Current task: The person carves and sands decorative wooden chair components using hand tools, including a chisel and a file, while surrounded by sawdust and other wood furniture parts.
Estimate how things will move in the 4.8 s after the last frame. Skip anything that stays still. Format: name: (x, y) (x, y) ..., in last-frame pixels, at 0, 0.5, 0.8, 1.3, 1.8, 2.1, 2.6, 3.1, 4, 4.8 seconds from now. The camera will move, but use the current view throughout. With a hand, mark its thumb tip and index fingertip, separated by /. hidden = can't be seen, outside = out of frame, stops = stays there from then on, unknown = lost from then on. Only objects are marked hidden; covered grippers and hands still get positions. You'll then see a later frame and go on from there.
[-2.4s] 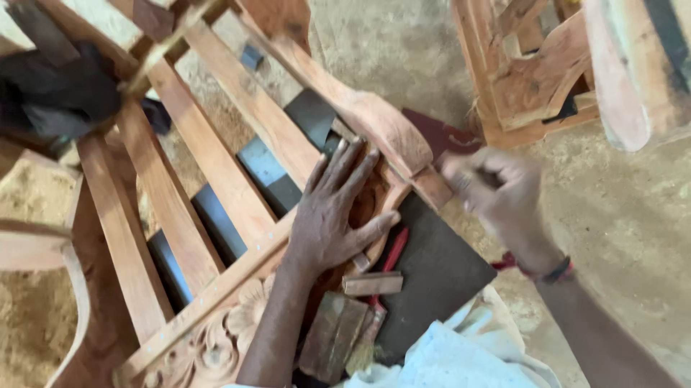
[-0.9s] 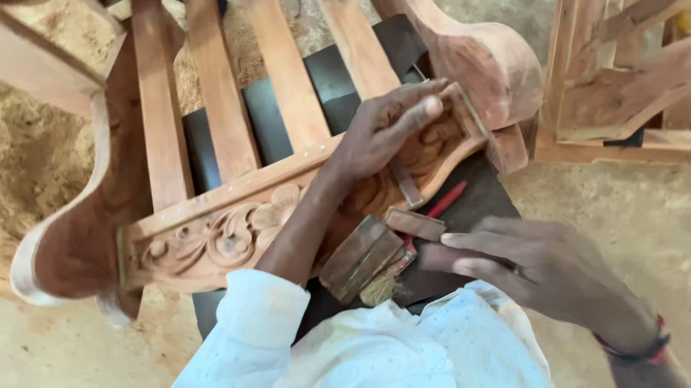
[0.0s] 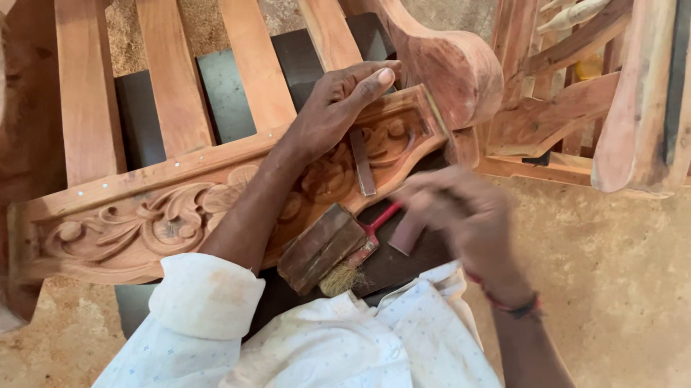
flat rectangular sanding block: (445, 198) (474, 133) (470, 132) (471, 130) (484, 140) (475, 140) (474, 145) (469, 133) (465, 137) (472, 142)
left hand: (384, 78)/(398, 67) (397, 92)/(400, 71) (404, 95)/(405, 76) (403, 98)/(404, 77) (403, 112)/(407, 86) (411, 119)/(411, 86) (412, 127)/(416, 94) (408, 129)/(408, 95) (409, 142)/(411, 105) (422, 147)/(430, 109)
right hand: (422, 199)/(416, 187) (474, 127)/(476, 139) (477, 128)/(477, 145) (484, 138)/(486, 148) (492, 148)/(487, 157) (481, 153)/(479, 159) (474, 145)/(472, 149) (473, 149)/(471, 154) (465, 152)/(464, 161) (470, 145)/(475, 150)

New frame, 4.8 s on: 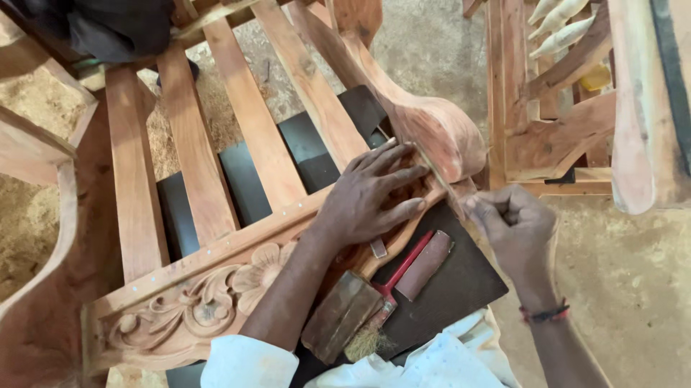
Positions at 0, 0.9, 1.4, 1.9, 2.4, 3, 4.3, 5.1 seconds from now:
long dark metal scraper blade: (675, 75) (675, 75) (675, 75) (675, 75) (675, 75) (675, 75) (661, 110) (262, 165)
flat rectangular sanding block: (471, 192) (469, 184) (479, 190) (474, 175) (467, 186) (412, 274) (404, 301) (404, 301)
left hand: (423, 204)/(425, 166) (419, 209)/(426, 179) (411, 185)/(415, 164) (415, 182)/(404, 138) (425, 188)/(411, 143) (390, 150)/(405, 140) (380, 158)/(395, 135) (278, 154)/(294, 137)
right hand: (472, 192)/(478, 196) (481, 188)/(482, 194) (487, 187)/(490, 194) (485, 184)/(489, 188) (479, 189)/(481, 191) (431, 265)/(426, 258) (653, 153)/(641, 148) (348, 240)/(349, 221)

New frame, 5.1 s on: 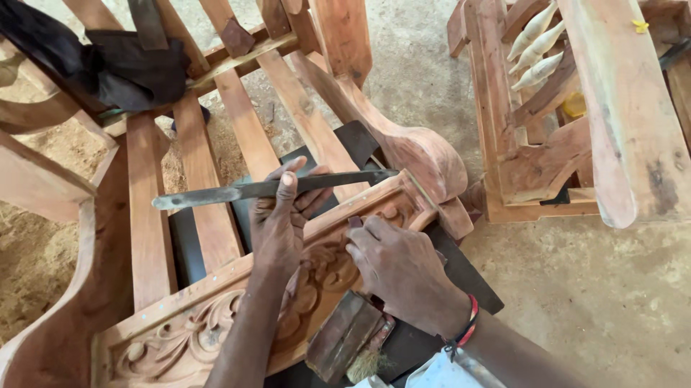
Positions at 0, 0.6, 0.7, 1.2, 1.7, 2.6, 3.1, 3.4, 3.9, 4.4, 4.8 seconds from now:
long dark metal scraper blade: (272, 189) (286, 184) (286, 185) (287, 185) (285, 174) (291, 167) (290, 178) (296, 181) (303, 168) (309, 158) (309, 152)
left hand: (286, 178)/(301, 163) (308, 176)/(321, 169) (309, 178)/(322, 171) (312, 179)/(327, 172) (317, 171)/(329, 169) (334, 165)/(347, 162) (337, 172)/(349, 167) (342, 178)/(352, 171) (352, 166)/(359, 157) (357, 164)/(363, 158) (355, 161)/(360, 152)
right hand: (352, 256)/(353, 238) (341, 209)/(355, 159) (341, 208)/(357, 160) (341, 203)/(362, 160) (348, 186)/(362, 159) (358, 176)/(365, 157) (361, 179)/(365, 166) (363, 193)/(368, 167) (417, 137)/(402, 127) (408, 160)/(398, 157) (411, 145)/(395, 144)

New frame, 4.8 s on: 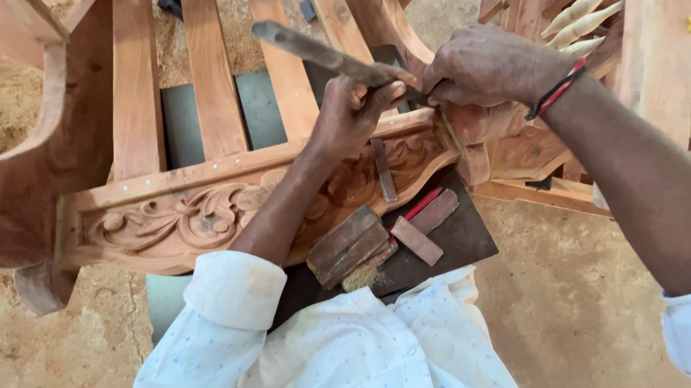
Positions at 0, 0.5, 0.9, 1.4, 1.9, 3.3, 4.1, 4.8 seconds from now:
long dark metal scraper blade: (343, 65) (334, 53) (337, 56) (343, 54) (350, 57) (267, 79) (305, 87) (314, 84)
left hand: (398, 85)/(405, 77) (394, 79)/(404, 70) (395, 81)/(404, 71) (398, 82)/(405, 73) (404, 88)/(411, 77) (347, 85)/(360, 71) (343, 83)/(360, 84) (365, 88)/(373, 84)
right hand: (447, 91)/(429, 88) (444, 86)/(431, 80) (441, 90)/(437, 83) (444, 90)/(429, 84) (443, 97)/(444, 92) (531, 62)/(526, 56) (432, 126)/(457, 95) (592, 128)/(594, 118)

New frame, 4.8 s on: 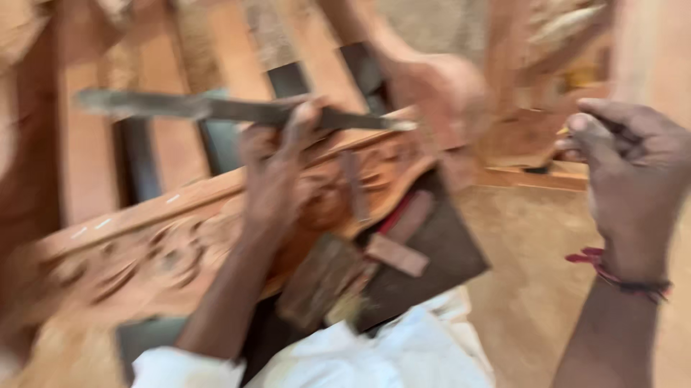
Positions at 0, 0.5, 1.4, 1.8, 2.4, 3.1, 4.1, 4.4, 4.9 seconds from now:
long dark metal scraper blade: (248, 111) (268, 118) (270, 127) (271, 128) (264, 121) (255, 98) (260, 116) (261, 118) (263, 122)
left hand: (306, 107)/(317, 100) (314, 117)/(322, 114) (339, 127)/(341, 111) (342, 128)/(344, 112) (342, 126)/(343, 110) (356, 113)/(360, 98) (358, 131)/(361, 115) (359, 133)/(364, 117) (362, 138)/(367, 122)
right hand: (575, 118)/(577, 106) (672, 136)/(665, 147) (381, 123)/(361, 134) (381, 111)/(374, 121) (382, 111)/(377, 118) (379, 109)/(374, 111) (386, 121)/(381, 130) (385, 125)/(378, 130) (390, 130)/(382, 135)

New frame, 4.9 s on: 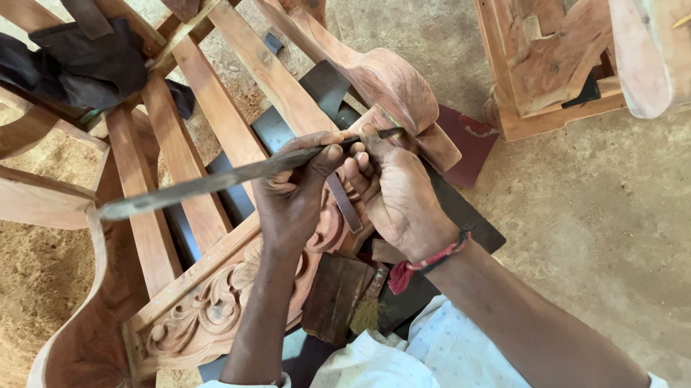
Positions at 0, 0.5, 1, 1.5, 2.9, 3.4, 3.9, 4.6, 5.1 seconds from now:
long dark metal scraper blade: (250, 171) (257, 177) (247, 199) (262, 187) (262, 160) (264, 163) (265, 169) (269, 183) (280, 189)
left hand: (336, 154)/(336, 138) (343, 163)/(341, 147) (309, 176)/(305, 158) (290, 173)/(292, 163) (317, 144)/(315, 133) (321, 146)/(321, 135) (323, 154)/(322, 142) (332, 168)/(334, 156) (344, 180)/(347, 168)
right hand: (373, 131)/(368, 139) (383, 140)/(377, 140) (357, 194)/(353, 217) (408, 151)/(399, 144) (330, 146)/(341, 106) (336, 143)/(351, 133) (340, 150)/(355, 138) (352, 165)/(368, 155) (365, 177)/(379, 179)

